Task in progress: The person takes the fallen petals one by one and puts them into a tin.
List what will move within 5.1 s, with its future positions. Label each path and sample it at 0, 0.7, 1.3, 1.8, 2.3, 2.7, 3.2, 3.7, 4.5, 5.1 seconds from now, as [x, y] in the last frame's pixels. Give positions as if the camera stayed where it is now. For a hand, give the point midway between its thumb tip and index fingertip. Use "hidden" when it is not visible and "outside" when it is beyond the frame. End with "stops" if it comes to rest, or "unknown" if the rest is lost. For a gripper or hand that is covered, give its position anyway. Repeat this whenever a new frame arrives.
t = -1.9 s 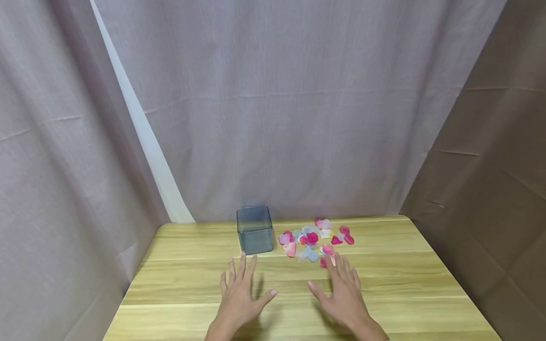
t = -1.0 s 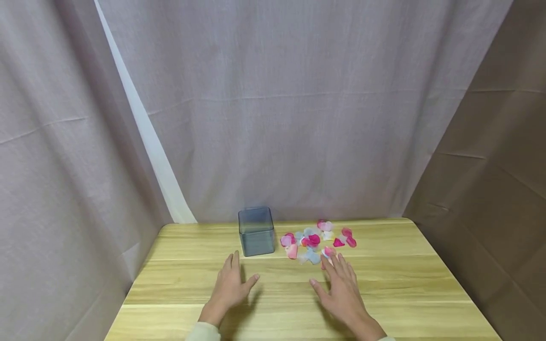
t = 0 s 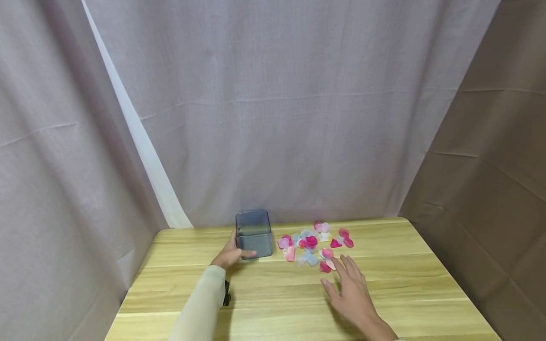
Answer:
clear blue-grey square container: [254, 235] [252, 249] [254, 253] stops
light blue petal: [312, 260] [312, 260] [312, 260] [312, 260] [310, 259] [309, 250] [283, 237] [250, 240] [251, 258] [251, 258]
left hand: [257, 238] [255, 252] [256, 257] stops
right hand: [336, 267] [343, 265] [330, 267] [320, 260] [323, 258] [320, 248] [291, 236] [259, 238] stops

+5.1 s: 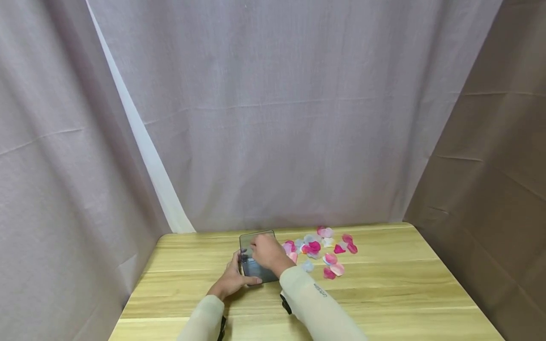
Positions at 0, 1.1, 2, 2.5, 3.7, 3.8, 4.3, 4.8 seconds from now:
light blue petal: [308, 267] [308, 267] [308, 267] [305, 267] [304, 249] [302, 244] [271, 235] [252, 243]
right hand: [260, 247] [258, 241] [304, 264] [316, 266] [313, 248] [311, 244] [280, 234] [260, 241]

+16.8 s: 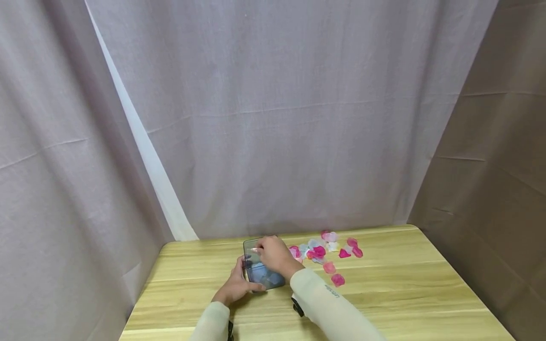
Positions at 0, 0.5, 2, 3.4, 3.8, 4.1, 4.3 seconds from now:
light pink petal: [255, 250] [256, 251] [265, 268] stops
deep pink petal: [338, 279] [338, 279] [338, 279] [339, 277] [339, 274] [331, 270] [312, 257]
right hand: [265, 249] [266, 249] [265, 247] [347, 277] [347, 276] [339, 270] [320, 260]

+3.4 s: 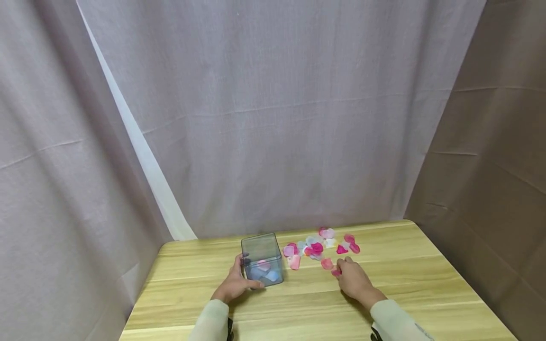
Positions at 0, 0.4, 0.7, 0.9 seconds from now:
deep pink petal: [336, 273] [336, 270] [329, 266] [309, 253]
right hand: [345, 273] [345, 271] [336, 266] [317, 256]

